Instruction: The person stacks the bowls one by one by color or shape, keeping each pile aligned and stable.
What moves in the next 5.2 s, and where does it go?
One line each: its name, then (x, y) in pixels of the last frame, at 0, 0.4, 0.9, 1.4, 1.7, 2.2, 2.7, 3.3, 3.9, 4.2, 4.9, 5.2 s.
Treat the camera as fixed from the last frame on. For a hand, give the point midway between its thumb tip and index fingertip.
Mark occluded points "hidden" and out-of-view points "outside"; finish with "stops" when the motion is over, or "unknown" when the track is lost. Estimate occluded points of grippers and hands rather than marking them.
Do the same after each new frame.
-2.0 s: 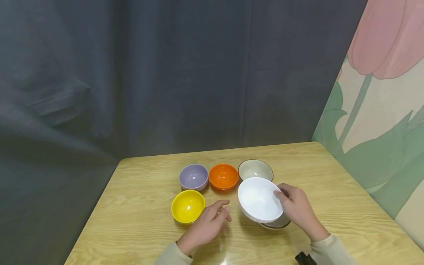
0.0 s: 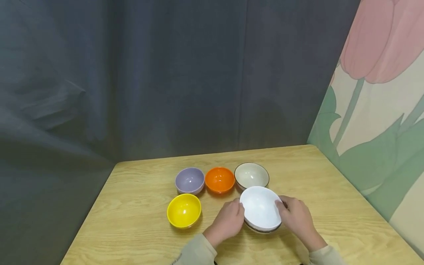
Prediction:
left hand: (248, 202) (246, 201) (246, 201) (246, 201) (246, 200) (247, 196) (247, 195) (248, 193) (247, 193) (247, 193) (246, 198) (246, 197)
right hand: (281, 199) (281, 202) (281, 201) (281, 200) (280, 203) (276, 198) (274, 194) (276, 192) stops

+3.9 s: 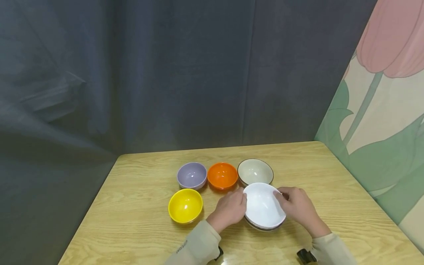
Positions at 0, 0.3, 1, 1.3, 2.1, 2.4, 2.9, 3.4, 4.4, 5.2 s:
cream bowl with brown rim: (255, 172) (255, 172) (255, 172) (255, 172) (255, 172) (255, 172) (255, 172) (255, 172) (256, 172) (271, 173)
left hand: (250, 191) (250, 191) (249, 196) (249, 195) (249, 195) (248, 197) (247, 195) (246, 191) (248, 195) (258, 205)
right hand: (280, 192) (278, 192) (280, 192) (281, 193) (281, 191) (281, 191) (281, 192) (280, 192) (274, 171) (292, 171)

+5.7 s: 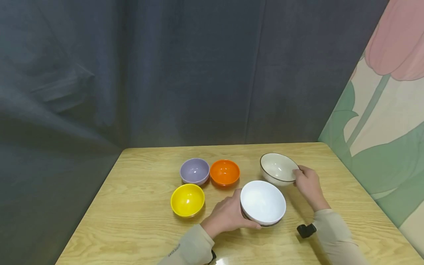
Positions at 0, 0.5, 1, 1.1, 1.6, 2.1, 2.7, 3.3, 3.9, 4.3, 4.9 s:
white bowl: (263, 202) (262, 202) (262, 201) (262, 201) (262, 200) (263, 215) stops
cream bowl with brown rim: (279, 169) (280, 170) (280, 170) (279, 171) (274, 175) (269, 184) (267, 188) (266, 191) (266, 194) (264, 196) (263, 196)
left hand: (259, 207) (257, 208) (257, 208) (257, 208) (257, 207) (256, 193) (252, 184) (252, 188) stops
right hand: (300, 167) (302, 167) (302, 167) (301, 167) (294, 170) (288, 177) (286, 180) (285, 183) (284, 185) (283, 187) (280, 183)

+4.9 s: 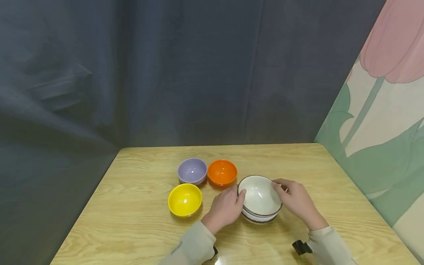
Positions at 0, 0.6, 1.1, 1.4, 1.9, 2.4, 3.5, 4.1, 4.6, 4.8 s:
left hand: (247, 190) (246, 192) (247, 189) (258, 195) (259, 198) (251, 187) stops

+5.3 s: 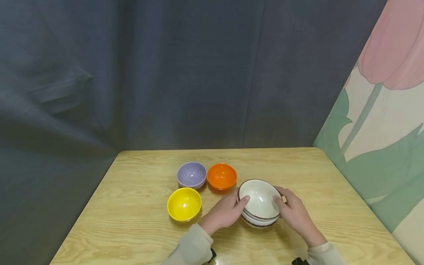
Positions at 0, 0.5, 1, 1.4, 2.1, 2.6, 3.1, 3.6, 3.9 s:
left hand: (251, 191) (255, 202) (255, 201) (255, 202) (246, 188) (255, 196) (260, 203) (262, 200) (261, 199)

